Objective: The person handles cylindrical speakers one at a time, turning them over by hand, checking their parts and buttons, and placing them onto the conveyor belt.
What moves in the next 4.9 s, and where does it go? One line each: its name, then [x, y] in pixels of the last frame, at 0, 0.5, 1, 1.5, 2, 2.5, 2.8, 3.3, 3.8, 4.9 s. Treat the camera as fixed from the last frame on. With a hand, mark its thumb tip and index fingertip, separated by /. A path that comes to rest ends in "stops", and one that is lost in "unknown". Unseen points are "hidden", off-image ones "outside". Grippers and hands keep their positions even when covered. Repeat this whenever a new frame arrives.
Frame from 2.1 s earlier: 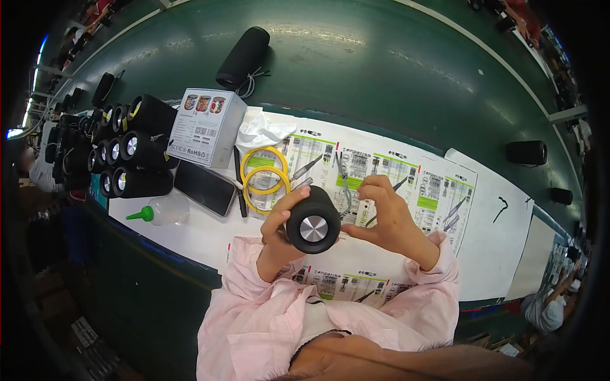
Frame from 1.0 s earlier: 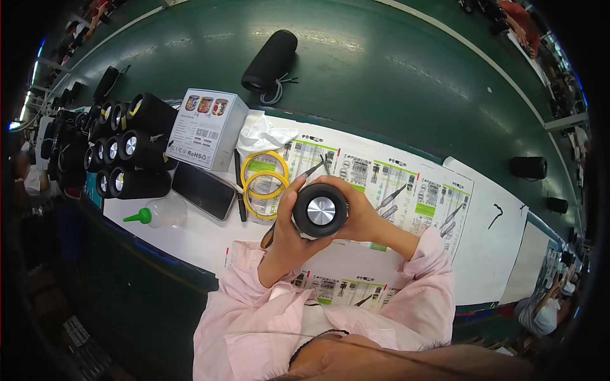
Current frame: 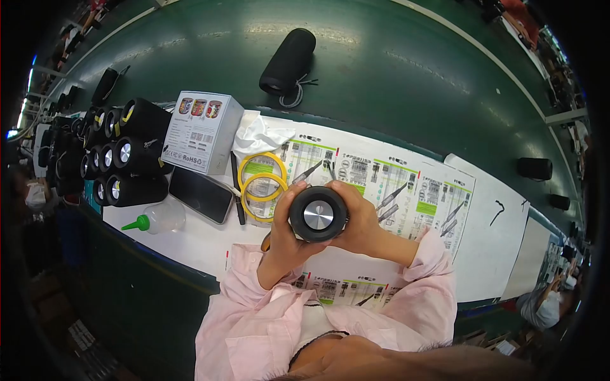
black cylindrical speaker: [317, 213] [322, 198] [325, 192] [333, 191] [337, 202] [337, 211] [337, 214] stops
yellow tape roll: [264, 197] [264, 197] [264, 197] [264, 197] [264, 197] [264, 197] [265, 197] [270, 194] [265, 188] [266, 152]
black and orange screwdriver: [267, 242] [267, 242] [267, 242] [272, 236] [278, 231] [279, 230] [262, 209] stops
left hand: [332, 240]/[287, 193] [327, 230]/[292, 185] [320, 227]/[292, 186] [304, 217]/[292, 191] [283, 236]/[274, 221] [278, 246]/[272, 235] [272, 221]/[265, 206] [269, 208]/[267, 198] [288, 211]/[280, 189] [319, 195]/[313, 178]
right hand: [314, 236]/[333, 186] [319, 232]/[331, 167] [327, 228]/[331, 157] [335, 221]/[335, 183] [343, 226]/[338, 199] [343, 232]/[338, 211] [342, 236]/[337, 214] [352, 236]/[360, 191] [357, 207]/[355, 186] [372, 203]/[401, 146]

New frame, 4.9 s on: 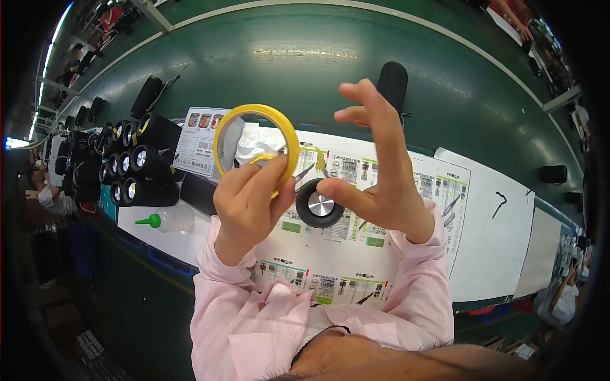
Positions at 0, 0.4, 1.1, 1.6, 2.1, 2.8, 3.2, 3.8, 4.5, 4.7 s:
black cylindrical speaker: [319, 203] [319, 203] [318, 207] [313, 205] [321, 203] [320, 201] [243, 218] [95, 209] [105, 197] [105, 197]
black cylindrical speaker: [393, 86] [393, 86] [393, 86] [393, 86] [393, 86] [441, 110] [443, 109] [336, 173] [389, 269] [464, 232]
yellow tape roll: [256, 150] [259, 164] [261, 174] stops
left hand: [292, 175]/[283, 158] [298, 190]/[288, 173] [275, 191]/[269, 175] [311, 226]/[295, 188] [323, 227]/[314, 201] [330, 224]/[317, 193] [253, 239]/[212, 209] [93, 199]/[81, 210] [102, 230]/[85, 226] [197, 236]/[189, 206]
right hand: [324, 168]/[332, 115] [318, 167]/[313, 158] [341, 199]/[301, 190] [316, 191]/[303, 176] [322, 193]/[314, 181] [435, 123]/[453, 102] [443, 119]/[463, 100] [344, 186]/[363, 132] [420, 276]/[392, 191] [495, 281]/[497, 157]

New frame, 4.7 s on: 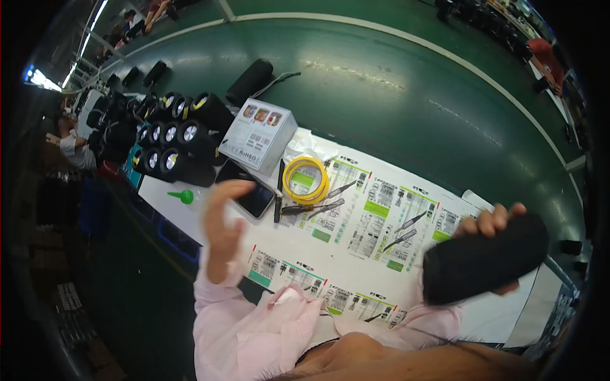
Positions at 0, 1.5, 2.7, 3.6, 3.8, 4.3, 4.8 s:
black cylindrical speaker: [484, 259] [349, 192] [324, 187] [366, 187] [374, 205] [372, 221] [347, 209]
left hand: [246, 219]/[242, 188] [322, 179]/[311, 160] [316, 194]/[311, 167] [310, 193]/[328, 177] [327, 194]/[357, 192] [350, 212]/[373, 214] [324, 208]/[356, 199]
right hand: [505, 300]/[520, 199] [326, 299]/[325, 287] [340, 237]/[355, 191] [384, 223]/[406, 175] [378, 233]/[395, 192] [365, 256]/[367, 228] [364, 247]/[371, 196]

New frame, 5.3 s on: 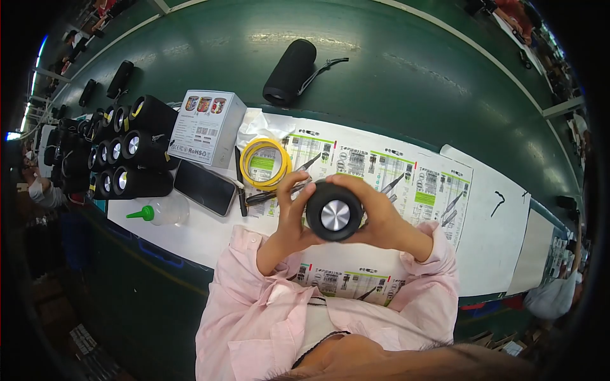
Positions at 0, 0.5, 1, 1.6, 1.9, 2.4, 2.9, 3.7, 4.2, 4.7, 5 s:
black cylindrical speaker: [334, 211] [438, 83] [483, 123] stops
black cylindrical speaker: [290, 72] [290, 72] [290, 72] [345, 82] [390, 211] [458, 299] [356, 216] [291, 171] [292, 179] [270, 178] [275, 179]
left hand: [333, 233]/[308, 187] [263, 346]/[288, 344] [245, 354]/[268, 357] [235, 369]/[257, 375] [231, 373]/[253, 380] outside [348, 241]/[329, 171] [289, 178]/[261, 141] [268, 167]/[258, 149] [252, 171]/[248, 150] [255, 172]/[251, 150]
right hand: [335, 236]/[334, 179] [422, 85]/[456, 82] [369, 106]/[377, 80] [333, 101]/[338, 64] [364, 234]/[378, 163] [522, 272]/[505, 260] [338, 228]/[360, 161] [316, 228]/[327, 226] [298, 269]/[293, 253] [309, 224]/[312, 181] [311, 219]/[308, 180]

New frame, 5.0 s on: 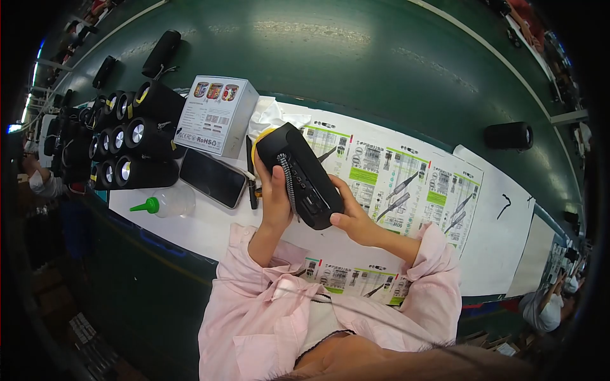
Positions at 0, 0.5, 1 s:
black cylindrical speaker: [299, 176] [353, 185] [391, 182]
left hand: [272, 165]/[265, 141] [317, 223]/[321, 157] [299, 183]/[303, 159]
right hand: [327, 217]/[324, 174] [337, 218]/[372, 142] [365, 197]/[415, 177]

